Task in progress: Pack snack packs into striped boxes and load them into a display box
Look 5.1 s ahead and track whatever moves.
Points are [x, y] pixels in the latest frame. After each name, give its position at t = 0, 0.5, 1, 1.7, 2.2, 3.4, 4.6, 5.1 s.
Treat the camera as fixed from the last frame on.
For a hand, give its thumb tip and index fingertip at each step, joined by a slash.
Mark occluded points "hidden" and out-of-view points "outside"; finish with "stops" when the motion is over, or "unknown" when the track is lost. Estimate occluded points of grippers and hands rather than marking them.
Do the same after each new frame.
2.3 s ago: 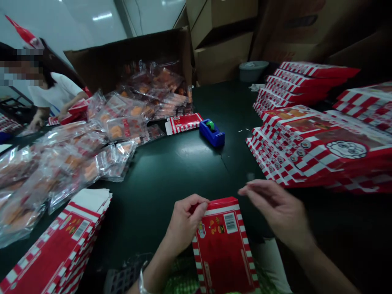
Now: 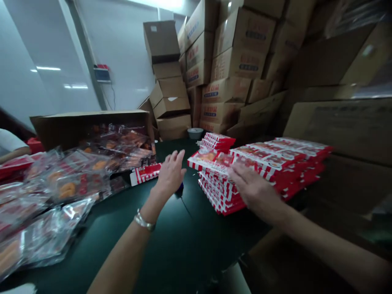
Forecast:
red-and-white striped snack box: [146, 173] [146, 173] [146, 173] [140, 161] [197, 232] [189, 239] [186, 238] [192, 232]
clear plastic snack pack: [70, 219] [79, 214] [61, 223] [89, 210] [137, 244] [121, 252] [138, 288] [138, 280]
left hand: [185, 172]/[187, 154] [92, 205]/[86, 204] [93, 211]/[90, 207] [95, 210]/[101, 206] [131, 242]/[131, 223] [110, 254]/[104, 253] [149, 235]/[146, 230] [124, 268]/[119, 274]

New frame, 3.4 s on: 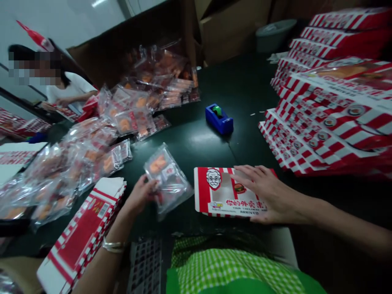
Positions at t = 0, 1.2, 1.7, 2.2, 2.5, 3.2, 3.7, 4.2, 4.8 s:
red-and-white striped snack box: [233, 192] [229, 196] [234, 192] [222, 198] [234, 173] [226, 224] [229, 238] [231, 238] [236, 235]
clear plastic snack pack: [167, 180] [184, 199] [185, 196] [212, 192] hidden hidden hidden hidden hidden
left hand: [157, 182]/[154, 178] [188, 175]/[186, 169] [169, 193]/[167, 193] [196, 194]/[195, 185] [156, 159]/[160, 149] [202, 190]/[203, 192] [209, 195]/[207, 200] [216, 190]/[215, 194] [209, 193]/[211, 187]
right hand: [255, 213]/[233, 178] [248, 209]/[225, 179] [282, 183]/[271, 172] [241, 207]/[234, 182] [238, 183]/[226, 163] [239, 189]/[235, 195] [243, 196]/[245, 203] [245, 192]/[242, 198] [255, 201]/[249, 198]

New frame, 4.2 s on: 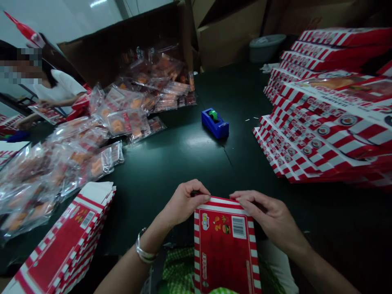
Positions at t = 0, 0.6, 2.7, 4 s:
red-and-white striped snack box: [225, 247] [230, 244] [197, 211] [219, 251]
left hand: [211, 196]/[210, 201] [203, 198]/[206, 192] [175, 178]/[172, 181] [192, 204]/[202, 195]
right hand: [241, 199]/[237, 204] [250, 208]/[244, 204] [219, 121]/[220, 124] [224, 213]/[219, 180]

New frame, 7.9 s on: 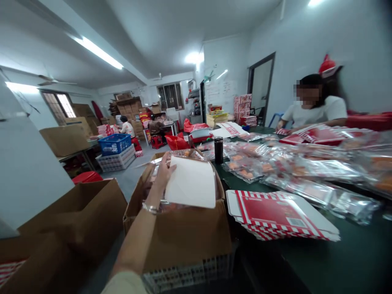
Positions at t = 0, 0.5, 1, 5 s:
striped display box with white flaps: [189, 181] outside hidden hidden
left hand: [178, 165]/[171, 154] [238, 240]/[250, 217] unknown

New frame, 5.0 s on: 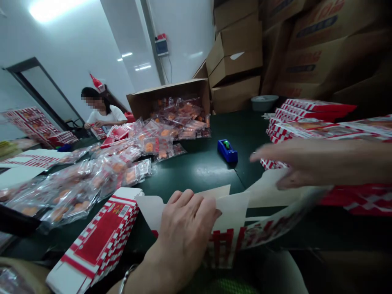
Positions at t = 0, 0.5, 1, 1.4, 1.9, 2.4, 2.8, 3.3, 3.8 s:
striped display box with white flaps: [236, 222] [221, 212] [228, 216] [230, 213] [230, 213] [242, 211] [232, 192] [233, 196] [236, 218]
left hand: [212, 207]/[208, 212] [233, 193]/[229, 201] [235, 199]/[231, 206] [210, 178]/[216, 180] [183, 191]/[187, 180] [216, 230]/[221, 191] [228, 227]/[243, 211] [219, 215]/[236, 195] [203, 237]/[211, 222]
right hand: [277, 179]/[269, 154] [200, 157]/[202, 161] [340, 199]/[329, 161] [257, 223]/[243, 193] [251, 223]/[238, 190] [254, 229]/[237, 195] [273, 189]/[267, 189] [245, 203]/[234, 200] [221, 196]/[212, 171]

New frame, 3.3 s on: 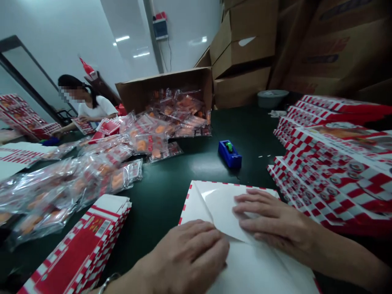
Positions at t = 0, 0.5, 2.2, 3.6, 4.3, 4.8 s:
red-and-white striped snack box: [349, 140] [349, 140] [349, 140] [349, 140] [352, 172] outside
striped display box with white flaps: [242, 241] [242, 260] [193, 244] [198, 182] stops
stack of striped snack boxes: [337, 171] [337, 171] [337, 171] [337, 171] [341, 201] [339, 262]
left hand: [221, 270]/[250, 247] [196, 290]/[208, 271] [148, 246]/[168, 231] outside/[365, 115] [378, 140]/[348, 130] unknown
right hand: [256, 242]/[240, 234] [222, 221]/[212, 183] unknown

